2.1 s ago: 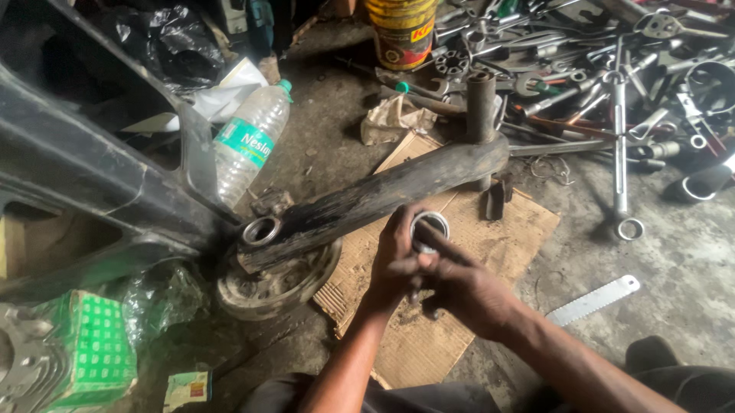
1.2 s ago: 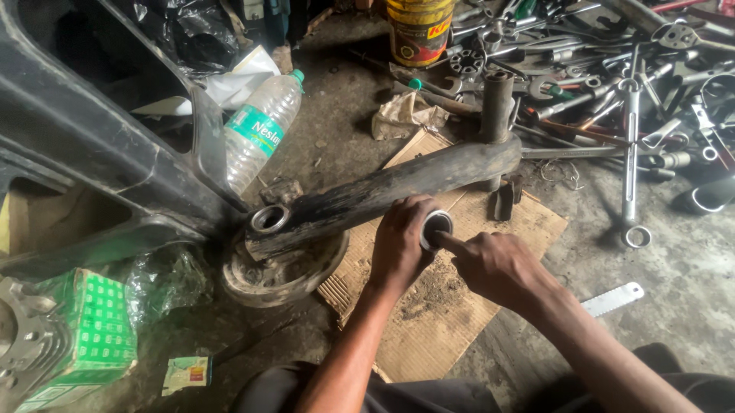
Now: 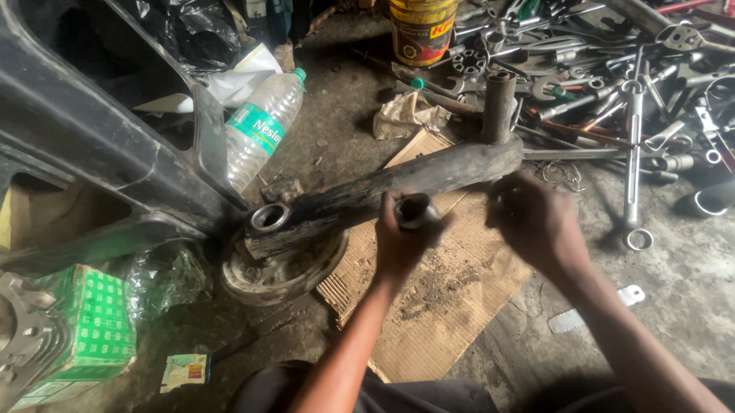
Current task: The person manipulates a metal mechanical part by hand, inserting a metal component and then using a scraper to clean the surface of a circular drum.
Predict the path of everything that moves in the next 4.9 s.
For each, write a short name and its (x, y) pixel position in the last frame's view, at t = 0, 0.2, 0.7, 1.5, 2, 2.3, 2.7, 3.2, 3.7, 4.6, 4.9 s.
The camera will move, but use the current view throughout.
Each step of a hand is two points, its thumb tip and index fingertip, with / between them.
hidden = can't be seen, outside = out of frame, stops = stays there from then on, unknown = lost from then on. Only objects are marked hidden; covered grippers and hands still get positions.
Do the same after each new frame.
stepped silver metal sleeve: (416, 213) (430, 223) (441, 210) (437, 206) (444, 204) (451, 204) (448, 200) (441, 206) (439, 217) (418, 230) (421, 217)
left hand: (451, 218)/(423, 204) (408, 191)/(435, 206) (423, 198)/(430, 189) (421, 214)/(424, 181) (431, 223)/(421, 172) (436, 225)/(427, 177) (431, 208)/(431, 204) (410, 192)/(433, 203) (400, 197)/(441, 223) (401, 203)/(430, 209) (385, 208)/(417, 211)
right hand: (500, 197)/(492, 196) (497, 199)/(497, 213) (459, 240)/(461, 222) (468, 221)/(476, 180) (473, 214)/(478, 188) (480, 206)/(481, 187) (480, 206)/(492, 181) (474, 214)/(488, 184) (471, 217)/(482, 182) (433, 257)/(442, 186) (470, 215)/(474, 184)

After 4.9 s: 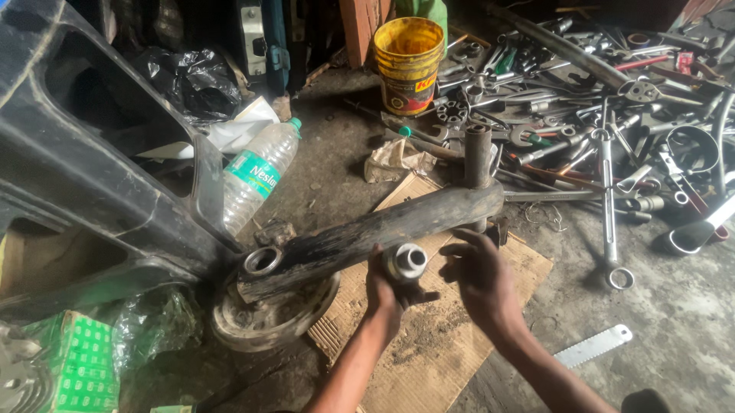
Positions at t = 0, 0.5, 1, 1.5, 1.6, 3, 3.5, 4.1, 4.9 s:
stepped silver metal sleeve: (407, 262) (390, 258) (399, 273) (316, 224) (282, 224) (262, 257) stops
left hand: (372, 253)/(403, 255) (364, 247)/(412, 261) (375, 250)/(399, 252) (269, 211)/(305, 226) (238, 209)/(272, 224) (274, 236)/(268, 222) (247, 207)/(215, 197) (271, 225)/(264, 224) (286, 228)/(265, 228)
right hand: (452, 259)/(455, 229) (445, 260)/(451, 242) (445, 259)/(449, 247) (441, 266)/(447, 251) (441, 268)/(447, 252) (442, 274)/(447, 257) (444, 273)/(449, 255) stops

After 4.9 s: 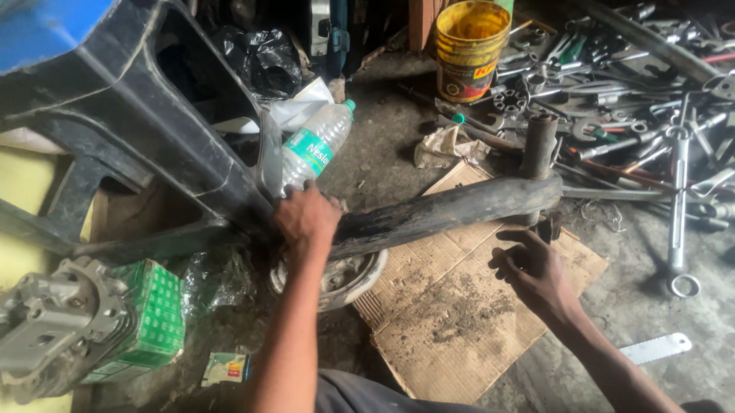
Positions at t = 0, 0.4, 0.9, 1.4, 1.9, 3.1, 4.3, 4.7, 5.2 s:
stepped silver metal sleeve: (321, 221) (320, 220) (369, 185) (597, 231) hidden hidden hidden hidden hidden
long black metal swing arm: (425, 216) (425, 216) (425, 216) (425, 216) (410, 210) (410, 218) (423, 224) stops
flat dark metal scraper: (544, 229) (544, 229) (544, 229) (544, 229) (544, 229) (534, 238) (530, 180) (493, 207) (504, 207)
left hand: (338, 202)/(319, 201) (329, 217)/(317, 206) (385, 176)/(370, 169) (504, 217)/(489, 209) (454, 236)/(435, 177) (450, 234)/(439, 183) (456, 237)/(452, 187) (463, 243)/(456, 185) (462, 235)/(454, 186)
right hand: (496, 253)/(500, 236) (496, 254)/(501, 236) (490, 262)/(488, 254) (619, 200)/(601, 207) (731, 245)/outside (557, 256)/(556, 248) (536, 203)/(528, 190) (524, 238)/(488, 217) (523, 249)/(496, 213)

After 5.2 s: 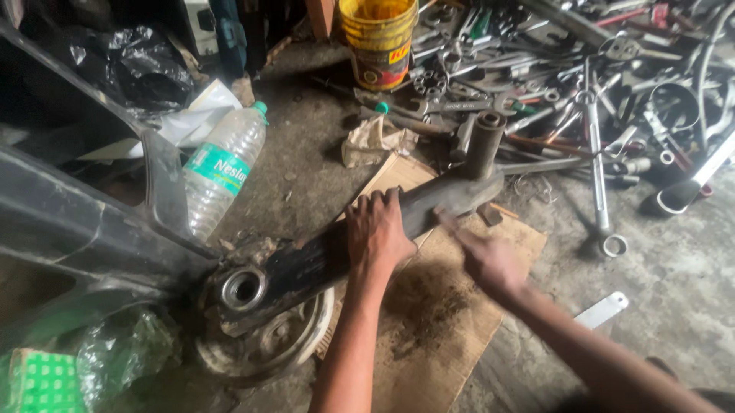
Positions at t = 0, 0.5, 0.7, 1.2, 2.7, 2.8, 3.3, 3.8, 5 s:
flat dark metal scraper: (448, 221) (479, 194) (491, 179) (439, 214) (386, 247) (400, 236) (467, 185) (462, 195) (536, 106)
left hand: (408, 243)/(392, 189) (411, 230)/(391, 184) (409, 236)/(388, 184) (403, 235)/(387, 180) (377, 270)/(356, 222) (376, 273)/(352, 226) (375, 276)/(351, 225) (376, 276)/(351, 228) (413, 257)/(382, 199)
right hand: (473, 245)/(441, 211) (485, 216)/(464, 178) (492, 206)/(481, 172) (460, 241)/(434, 205) (415, 248)/(412, 250) (425, 244)/(419, 241) (465, 196)/(459, 191) (465, 211)/(457, 197) (541, 137)/(536, 117)

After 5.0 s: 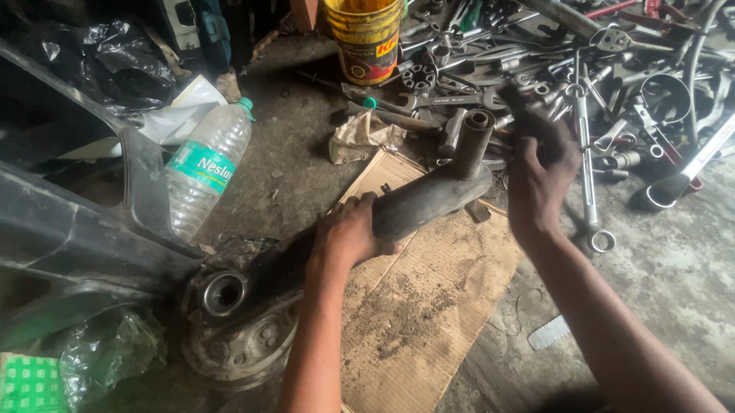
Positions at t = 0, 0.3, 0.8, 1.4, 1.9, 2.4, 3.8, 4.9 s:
flat dark metal scraper: (518, 106) (466, 171) (494, 113) (494, 131) (494, 144) (477, 169) (499, 127) (465, 161)
right hand: (525, 136)/(520, 116) (480, 158)/(476, 153) (501, 134)/(499, 117) (493, 170)/(488, 148) (477, 166)/(490, 155) (466, 164)/(471, 170) (495, 139)/(490, 129) (465, 156)/(457, 157)

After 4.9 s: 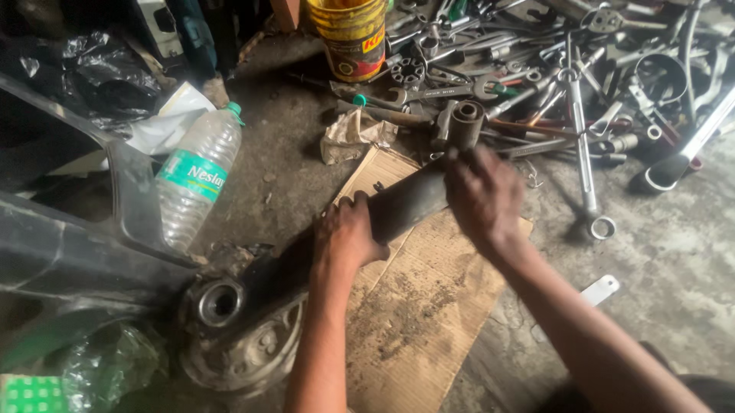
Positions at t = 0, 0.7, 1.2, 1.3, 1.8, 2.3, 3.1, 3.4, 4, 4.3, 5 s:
flat dark metal scraper: (457, 157) (462, 137) (455, 163) (454, 163) (449, 165) (449, 166) (449, 167) (460, 162) (487, 148) (501, 140) (552, 111)
left hand: (381, 257)/(359, 197) (382, 256)/(360, 203) (378, 257)/(360, 200) (383, 255)/(359, 198) (383, 257)/(360, 198) (381, 256)/(358, 197) (382, 257)/(359, 198) (385, 258)/(358, 194) (379, 259)/(358, 198) (383, 260)/(358, 199) (401, 255)/(371, 201)
right hand: (456, 152)/(448, 153) (456, 153)/(457, 147) (457, 165)/(456, 150) (459, 150)/(461, 145) (453, 159)/(450, 157) (461, 140)/(463, 137) (459, 170)/(448, 158) (463, 167)/(460, 158) (482, 156)/(478, 149) (480, 154)/(479, 153) (569, 106)/(576, 113)

